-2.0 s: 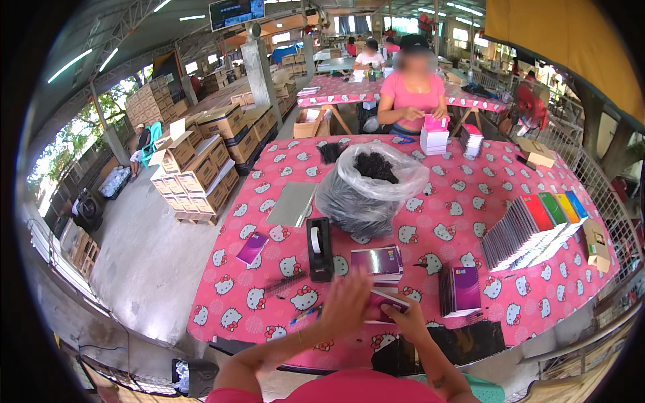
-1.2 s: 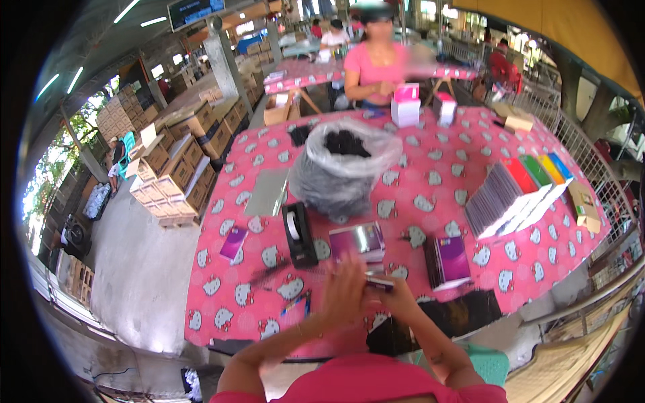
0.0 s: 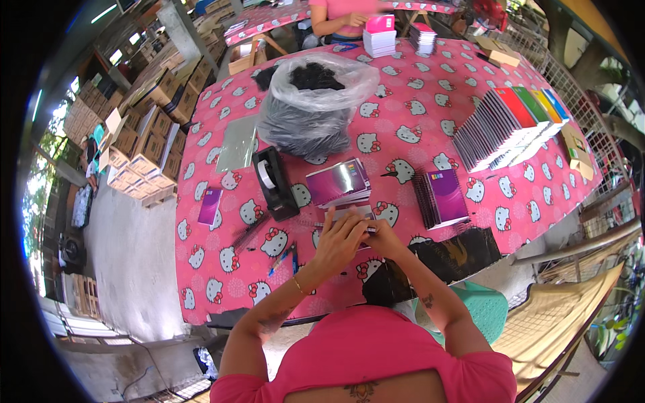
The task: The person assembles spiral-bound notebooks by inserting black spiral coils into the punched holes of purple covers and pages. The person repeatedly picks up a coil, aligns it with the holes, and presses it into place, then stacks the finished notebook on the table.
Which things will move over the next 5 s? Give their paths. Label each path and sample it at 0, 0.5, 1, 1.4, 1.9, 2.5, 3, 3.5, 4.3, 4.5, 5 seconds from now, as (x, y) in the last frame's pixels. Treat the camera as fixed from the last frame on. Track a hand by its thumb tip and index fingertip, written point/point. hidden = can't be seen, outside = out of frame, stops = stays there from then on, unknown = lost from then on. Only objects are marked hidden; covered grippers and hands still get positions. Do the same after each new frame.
purple notebook: (355, 230) (349, 231) (352, 232) (363, 229) (446, 194) stops
purple notebook: hidden hidden hidden hidden (363, 230) (363, 230) (363, 236) (355, 239) (343, 234) stops
black spiral coil: (343, 226) (332, 228) (334, 229) (348, 232) (427, 196) stops
black spiral coil: hidden hidden hidden hidden hidden hidden hidden hidden (252, 229) (264, 233) (303, 243)
left hand: (366, 241)/(365, 217) (363, 232)/(364, 220) (361, 238)/(363, 228) (362, 238)/(365, 226) (428, 210)/(437, 209) (351, 254)/(354, 242) (341, 247)/(345, 239) (332, 249)/(335, 234) (256, 230)/(253, 221) (296, 243)/(296, 234) (312, 238)/(311, 232)
right hand: (358, 237)/(353, 230) (353, 242)/(350, 234) (375, 236)/(372, 228) (370, 232)/(373, 221) (444, 224)/(463, 197) (399, 257)/(402, 244) (363, 240)/(363, 229) (354, 242)/(349, 230) (358, 237)/(353, 227) stops

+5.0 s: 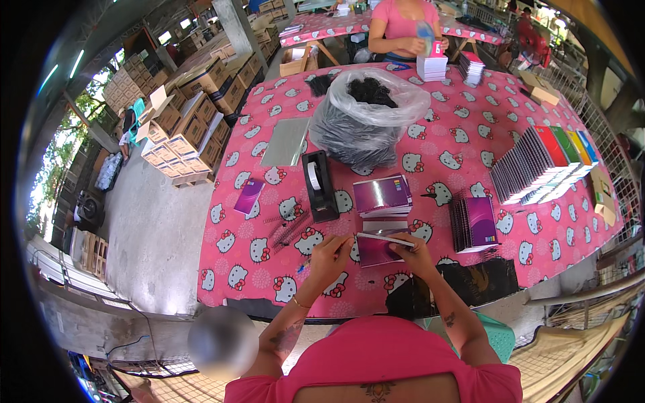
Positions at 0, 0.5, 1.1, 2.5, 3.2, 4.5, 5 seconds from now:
black spiral coil: (341, 245) (349, 235) (349, 237) (352, 235) (356, 240) (372, 238) (372, 240)
left hand: (351, 242)/(351, 236) (356, 240)/(356, 231) (357, 238)/(359, 233) (381, 241)/(364, 211) (391, 270)/(385, 238) (400, 252)/(401, 245) (403, 250)/(405, 241)
right hand: (391, 247)/(388, 237) (389, 248)/(385, 238) (388, 250)/(384, 237) (390, 246)/(388, 235) (389, 250)/(386, 238) (410, 254)/(410, 244) (410, 251)/(411, 244)

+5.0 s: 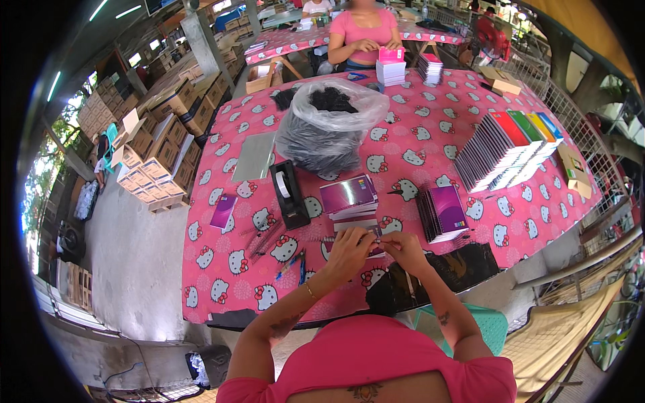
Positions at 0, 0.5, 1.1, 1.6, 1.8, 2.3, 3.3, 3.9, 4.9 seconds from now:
purple notebook: (358, 242) (358, 240) (386, 228) (446, 210) stops
black spiral coil: (343, 239) (341, 234) (388, 204) (432, 215) stops
left hand: (374, 245)/(374, 235) (368, 246)/(368, 237) (381, 232)/(384, 222) (356, 260)/(360, 248) (355, 249)/(357, 239) (358, 249)/(360, 238) (350, 246)/(347, 224) (273, 241)/(271, 236) (300, 237)/(295, 232)
right hand: (381, 246)/(381, 239) (381, 244)/(379, 239) (399, 233)/(407, 213) (450, 212)/(462, 194) (399, 240)/(407, 213) (417, 312)/(415, 314) (368, 248)/(367, 237) (362, 246)/(359, 238) (366, 244)/(362, 234)

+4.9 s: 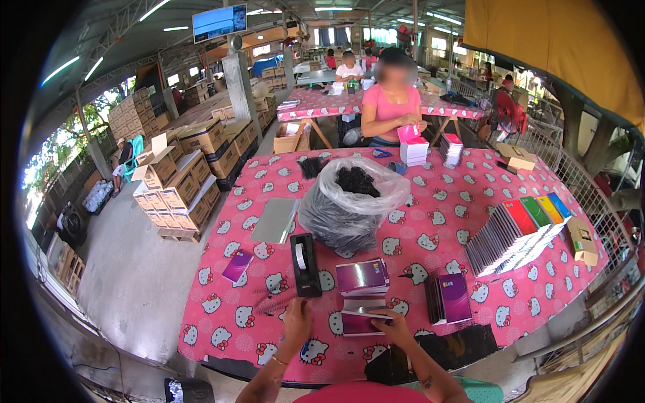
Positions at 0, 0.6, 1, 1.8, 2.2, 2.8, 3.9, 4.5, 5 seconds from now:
black spiral coil: (301, 305) (330, 315) (330, 312) (334, 304) (355, 306) (361, 308) (357, 308) (354, 312) (361, 313)
left hand: (310, 306)/(306, 301) (338, 316)/(337, 308) (336, 312)/(336, 308) (359, 325)/(346, 298) (364, 333)/(359, 307) (376, 338)/(371, 311) (377, 318)/(376, 304) (377, 318)/(377, 312) (375, 321)/(373, 314)
right hand: (372, 320)/(370, 311) (373, 319)/(371, 311) (373, 322)/(371, 314) (372, 320)/(372, 309) (372, 320)/(373, 311) (374, 319)/(378, 306) (368, 319)/(378, 290) (383, 319)/(386, 301) (384, 320)/(383, 316)

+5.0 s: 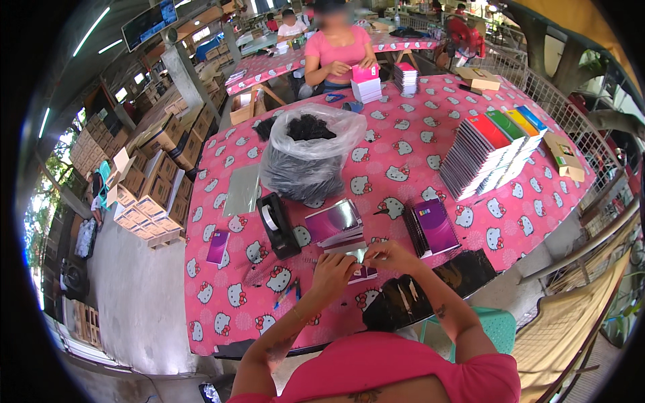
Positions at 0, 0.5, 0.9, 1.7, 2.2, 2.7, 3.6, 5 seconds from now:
purple notebook: (348, 263) (339, 248) (429, 192) (436, 228) stops
black spiral coil: (341, 262) hidden hidden (422, 233) stops
black spiral coil: hidden hidden hidden hidden hidden hidden (255, 256) (312, 271)
left hand: (358, 267)/(354, 260) (347, 253)/(351, 243) (413, 200)/(417, 192) (440, 202)/(430, 197) (432, 196)/(424, 188) (346, 288)/(352, 269) (258, 256)/(254, 254) (320, 269)/(318, 265)
right hand: (368, 264)/(366, 260) (417, 258)/(427, 228) (430, 255)/(448, 222) (449, 248)/(443, 247) (449, 239)/(434, 239) (369, 278)/(374, 258) (364, 268)/(366, 253) (361, 267)/(355, 258)

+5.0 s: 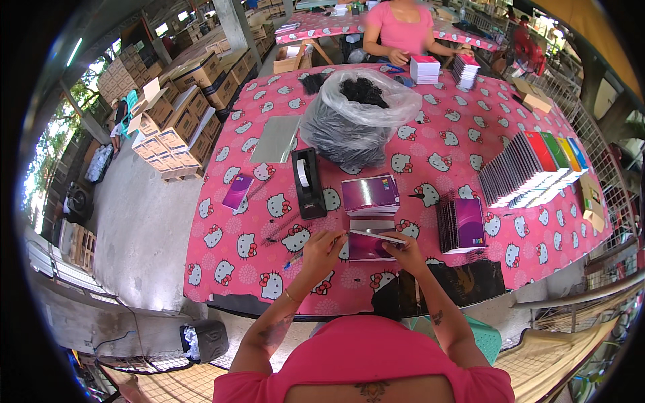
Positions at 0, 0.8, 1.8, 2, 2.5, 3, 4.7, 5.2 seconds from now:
purple notebook: (378, 238) (377, 238) (382, 236) (379, 235) (379, 234) (380, 236) (468, 221) (472, 222)
black spiral coil: (336, 239) (340, 228) (366, 227) (379, 225) (375, 228) (372, 233) (451, 221) (457, 223)
left hand: (344, 238)/(343, 234) (362, 241)/(356, 216) (381, 262)/(378, 227) (381, 258)/(383, 227) (389, 257)/(388, 230) (387, 242)/(386, 234) (439, 215)/(438, 203) (370, 249)/(379, 235)
right hand: (383, 246)/(380, 235) (382, 247)/(379, 237) (382, 243)/(379, 234) (382, 245)/(378, 232) (381, 242)/(379, 230) (395, 246)/(398, 233) (452, 241)/(470, 222) (394, 256)/(408, 226)

